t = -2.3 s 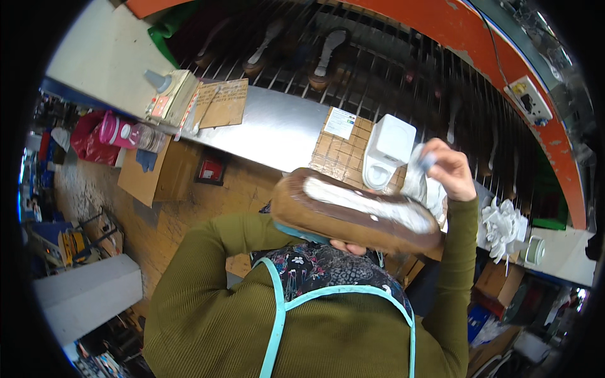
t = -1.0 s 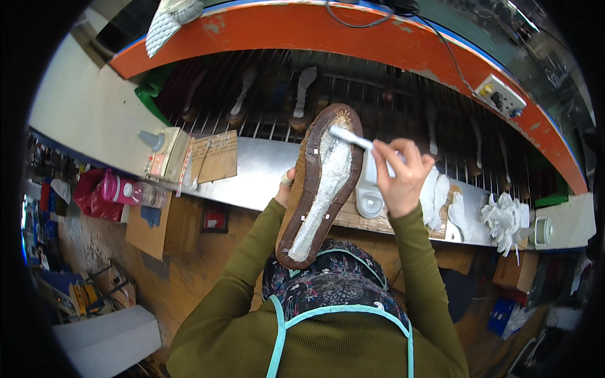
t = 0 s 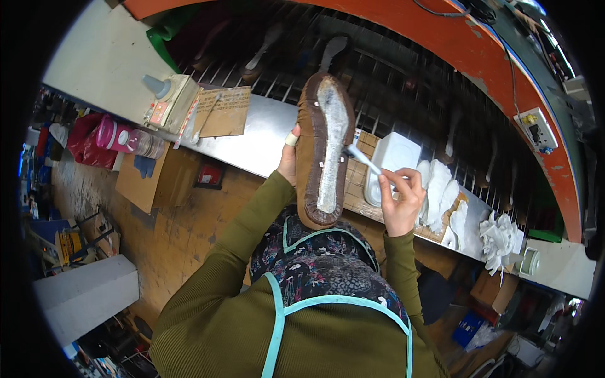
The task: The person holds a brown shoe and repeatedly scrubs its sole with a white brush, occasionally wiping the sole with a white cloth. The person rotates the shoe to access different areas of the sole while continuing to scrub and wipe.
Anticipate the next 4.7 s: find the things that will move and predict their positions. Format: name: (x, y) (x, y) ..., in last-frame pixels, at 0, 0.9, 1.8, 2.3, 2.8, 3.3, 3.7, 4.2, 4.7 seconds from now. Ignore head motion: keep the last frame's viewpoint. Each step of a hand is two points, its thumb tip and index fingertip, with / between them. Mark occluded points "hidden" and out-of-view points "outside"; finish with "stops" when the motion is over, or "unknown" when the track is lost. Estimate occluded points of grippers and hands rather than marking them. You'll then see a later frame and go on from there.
brown suede shoe on teal last: (326, 151) (371, 135) (392, 93) stops
brown suede shoe on teal last: (452, 134) (452, 134) (452, 134) (449, 128) (433, 134) (334, 199) (313, 184) (280, 142) (339, 187)
white toothbrush-style brush: (369, 163) (398, 215) (398, 215) (398, 215) (398, 215) (390, 201) (385, 195) (386, 192) (387, 203)
left hand: (294, 124)/(326, 126) (350, 136)/(346, 117) (282, 150)/(283, 138) (287, 144)/(290, 134) (337, 146)/(349, 140) (289, 217)/(323, 181) (222, 233)/(262, 126) (249, 224)/(238, 108) (330, 181)/(301, 137)
right hand: (381, 184)/(384, 178) (391, 188)/(391, 171) (404, 132)/(404, 134) (435, 147)/(453, 133) (452, 149)/(445, 125) (395, 206)/(402, 195) (390, 207)/(392, 202) (394, 201)/(394, 200) (393, 209)/(389, 210)

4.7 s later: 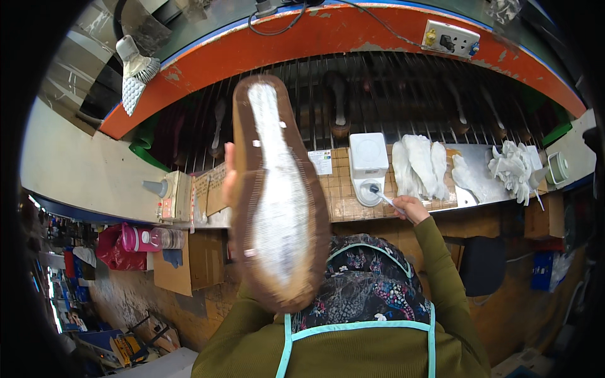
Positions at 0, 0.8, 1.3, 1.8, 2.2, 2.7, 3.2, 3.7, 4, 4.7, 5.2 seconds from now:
brown suede shoe on teal last: (277, 194) (302, 184) (302, 186) (307, 183) (304, 185) (299, 185) (296, 170) (308, 171) (304, 173) (315, 171) (309, 170)
white toothbrush-style brush: (386, 198) (363, 146) (343, 92) (351, 107) (356, 140) (359, 181) (358, 217) (353, 172) (354, 190) (371, 212) (360, 196)
left hand: (291, 197)/(250, 176) (332, 180)/(318, 177) (333, 180)/(318, 176) (330, 184)/(317, 181) (324, 184)/(312, 181) (308, 182)/(293, 181) (305, 178)/(292, 175) (313, 179)/(301, 178) (311, 176)/(299, 174) (319, 167)/(298, 151) (320, 166)/(300, 149)
right hand: (393, 201)/(391, 204) (380, 165)/(375, 149) (369, 107)/(361, 91) (372, 116)/(364, 102) (378, 145)/(369, 133) (379, 181)/(371, 172) (374, 226)/(369, 213) (378, 187)/(375, 172) (377, 198)/(372, 185) (388, 220)/(381, 210) (385, 208)/(379, 195)

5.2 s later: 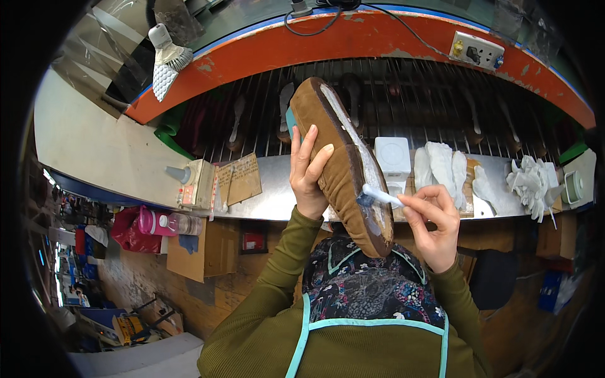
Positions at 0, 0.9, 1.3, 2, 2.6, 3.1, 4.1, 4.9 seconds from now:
brown suede shoe on teal last: (340, 167) (345, 173) (355, 178) (376, 190) (387, 207) (313, 196) (288, 190) (355, 167)
white toothbrush-style brush: (384, 197) (397, 220) (399, 212) (381, 180) (390, 183) (412, 201) (406, 208) (375, 146)
left hand: (347, 165)/(330, 147) (344, 170)/(325, 142) (354, 177)/(332, 143) (385, 235)/(388, 188) (389, 266)/(410, 228) (304, 229)/(314, 197) (248, 191)/(295, 171) (349, 196)/(345, 146)
right hand: (406, 211)/(402, 197) (413, 223)/(408, 212) (414, 214)/(407, 204) (391, 179)/(382, 169) (396, 180)/(388, 170) (422, 206)/(422, 205) (411, 208)/(409, 214) (391, 159)/(391, 148)

